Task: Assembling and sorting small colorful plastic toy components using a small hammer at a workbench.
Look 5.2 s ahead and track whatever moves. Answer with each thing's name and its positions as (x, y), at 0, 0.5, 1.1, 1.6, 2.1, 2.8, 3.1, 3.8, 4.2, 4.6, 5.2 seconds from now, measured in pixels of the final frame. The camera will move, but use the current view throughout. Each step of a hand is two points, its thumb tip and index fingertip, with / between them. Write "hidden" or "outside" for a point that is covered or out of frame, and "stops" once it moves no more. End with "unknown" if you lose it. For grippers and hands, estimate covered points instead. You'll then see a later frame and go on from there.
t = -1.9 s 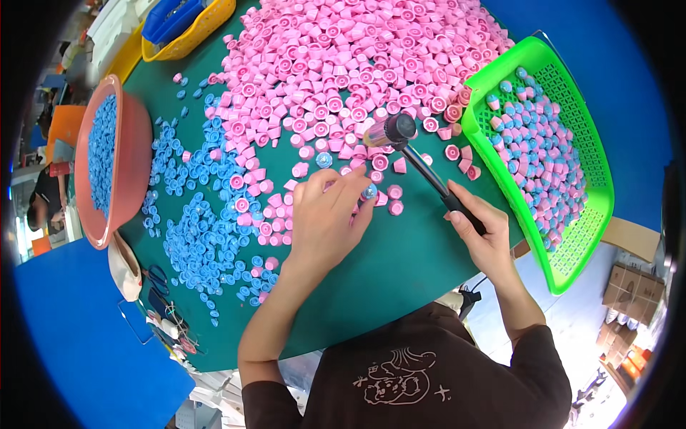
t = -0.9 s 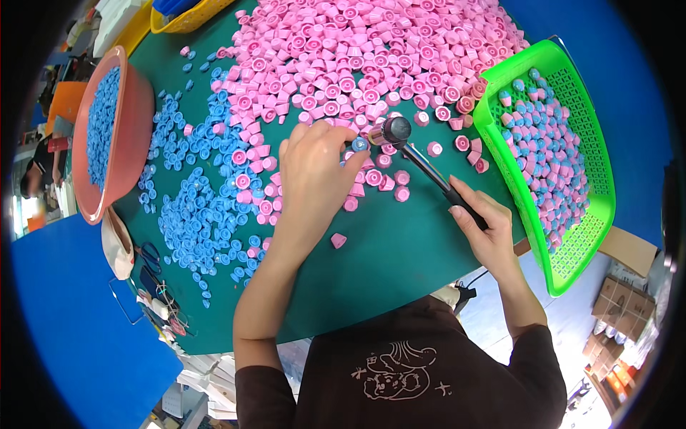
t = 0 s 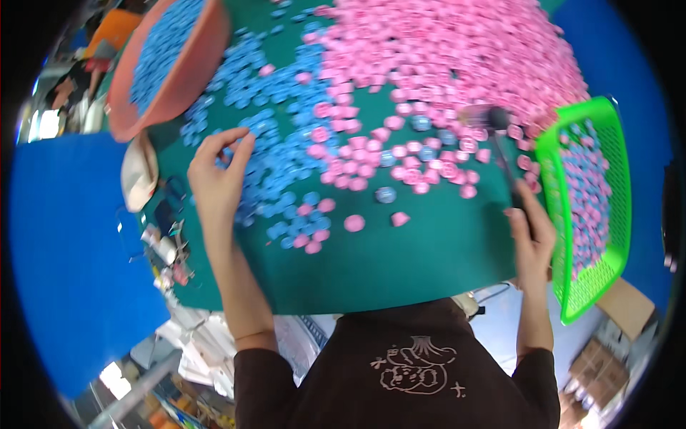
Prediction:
small mallet with black handle: (504, 161) (500, 162) (508, 182) (508, 186) (497, 186) (541, 180) (496, 233) (455, 255) stops
blue and pink toy cupcake: (427, 154) (427, 154) (427, 154) (427, 154) (427, 154) (427, 154) (427, 154) (427, 154) (427, 154) (427, 154) (412, 148)
blue and pink toy cupcake: (387, 159) (387, 159) (387, 159) (387, 159) (387, 159) (387, 159) (387, 159) (387, 159) (395, 165) (403, 171) (362, 107)
blue and pink toy cupcake: (386, 195) (386, 195) (386, 195) (386, 195) (386, 195) (386, 195) (386, 195) hidden hidden hidden (355, 127)
blue plastic cupcake top: hidden (263, 118) (413, 156) (459, 147) (460, 144) (461, 140) (461, 140) (461, 140) (456, 141) (450, 143) hidden
left hand: (254, 140)/(247, 132) (263, 126)/(255, 117) (411, 164)/(412, 144) (459, 155)/(458, 141) (440, 151)/(436, 133) (490, 261)/(511, 241) (448, 236)/(462, 216) (389, 173)/(387, 148) (394, 178)/(401, 154) (396, 190)/(399, 161) (365, 100)/(377, 94)
right hand: (514, 211)/(520, 181) (506, 212)/(512, 182) (511, 225)/(518, 200) (510, 230)/(519, 204) (508, 232)/(514, 203) (526, 218)/(546, 199) (501, 251)/(516, 233) (479, 188)/(480, 169) (441, 142)/(437, 123) (438, 147)/(436, 128) (426, 147)/(431, 143)

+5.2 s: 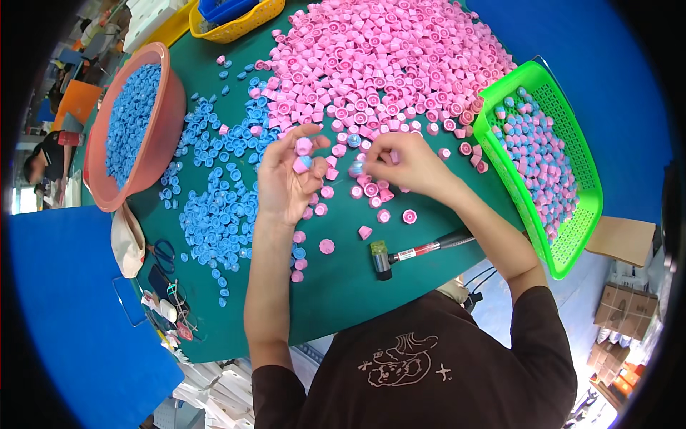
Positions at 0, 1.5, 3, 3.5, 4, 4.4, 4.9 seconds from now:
small mallet with black handle: (423, 250) (423, 250) (423, 250) (423, 250) (424, 248) (462, 221) (458, 186)
pink plastic cupcake base: (364, 232) (364, 232) (364, 232) (364, 232) (359, 231) (355, 231) (351, 231)
left hand: (305, 139)/(316, 131) (550, 177)/(545, 162) (311, 228)/(308, 221) (258, 254)/(254, 249) (360, 245)/(363, 231) (369, 234)/(366, 217) (274, 277)/(268, 269)
right hand: (370, 164)/(374, 159) (580, 175)/(584, 160) (404, 236)/(399, 222) (542, 167)/(548, 153) (452, 255)/(447, 235) (475, 246)/(469, 228) (465, 225)/(455, 203)

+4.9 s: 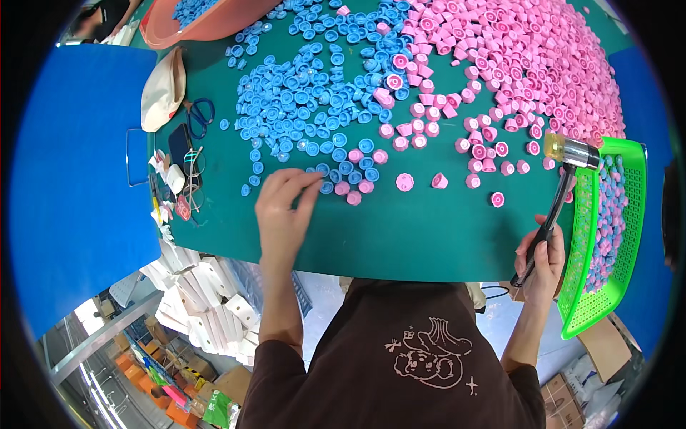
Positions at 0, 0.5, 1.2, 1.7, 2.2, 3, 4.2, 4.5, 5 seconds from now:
small mallet with black handle: (557, 202) (476, 206) (475, 210) (520, 218) (528, 222) (512, 228) (560, 214) (550, 239) (535, 238)
pink plastic cupcake base: (439, 181) (439, 181) (442, 188) (444, 192) (451, 196) (461, 209) stops
blue plastic cupcake top: hidden hidden (287, 168) (449, 190) (454, 194) (461, 207) stops
blue plastic cupcake top: hidden hidden hidden hidden hidden hidden (471, 190) (498, 200) (499, 199)
left hand: (325, 189)/(323, 176) (295, 174)/(287, 175) (292, 176)/(281, 164) (438, 198)/(439, 179) (441, 203)/(443, 186) (437, 204)/(439, 175) (445, 196)/(452, 175) (486, 207)/(493, 194) (440, 179)/(441, 159)
right hand: (538, 240)/(535, 214) (491, 242)/(497, 215) (485, 246)/(490, 221) (504, 256)/(510, 234) (514, 255)/(518, 229) (505, 264)/(514, 233) (536, 250)/(546, 223) (528, 267)/(538, 245) (521, 273)/(530, 248)

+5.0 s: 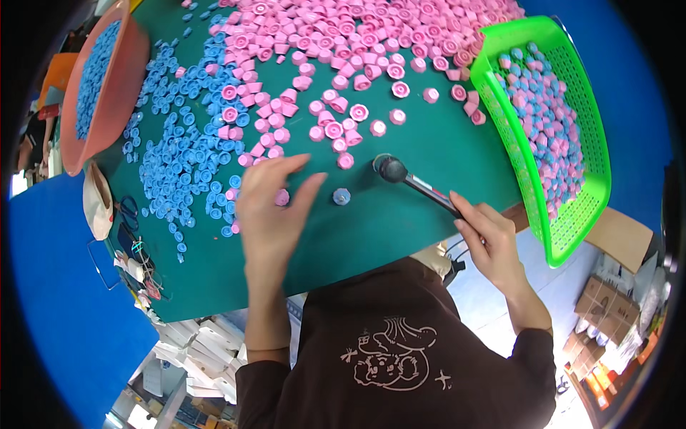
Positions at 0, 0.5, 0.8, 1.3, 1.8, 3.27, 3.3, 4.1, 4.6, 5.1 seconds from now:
small mallet with black handle: (428, 192) (413, 149) (421, 133) (435, 151) (419, 153) (417, 134) (418, 135) (433, 134) (427, 147) (400, 155)
blue plastic cupcake top: hidden hidden (181, 202) (298, 149) (319, 131) stops
blue plastic cupcake top: hidden hidden hidden hidden hidden hidden hidden (177, 150) (347, 132) (345, 131)
left hand: (310, 178)/(298, 160) (198, 202)/(186, 195) (194, 206)/(180, 198) (308, 164)/(296, 134) (324, 146)/(314, 124) (195, 166)/(187, 157) (196, 166)/(186, 157) (190, 157)/(177, 148) (353, 145)/(343, 126) (312, 148)/(293, 123)
right hand: (461, 225)/(455, 196) (444, 184)/(433, 154) (448, 172)/(440, 140) (454, 187)/(452, 159) (445, 189)/(441, 161) (439, 170)/(436, 137) (439, 170)/(437, 137) (452, 172)/(451, 140) (452, 185)/(448, 154) (441, 191)/(431, 159)

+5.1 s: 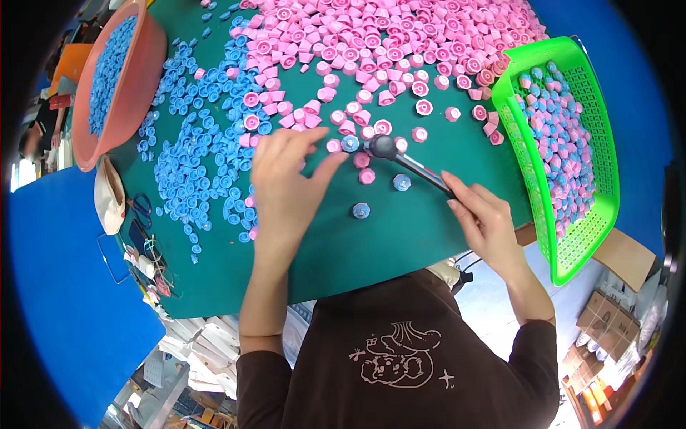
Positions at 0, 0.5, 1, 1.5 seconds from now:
small mallet with black handle: (422, 172) (444, 148) (446, 156) (453, 160)
blue plastic cupcake top: hidden hidden (188, 141) (383, 129)
left hand: (338, 160)/(322, 135) (203, 142)/(195, 137) (195, 140)/(183, 137) (384, 136)/(380, 123)
right hand: (459, 208)/(451, 178) (463, 185)/(463, 154) (467, 193)/(466, 164) (472, 198)/(471, 170)

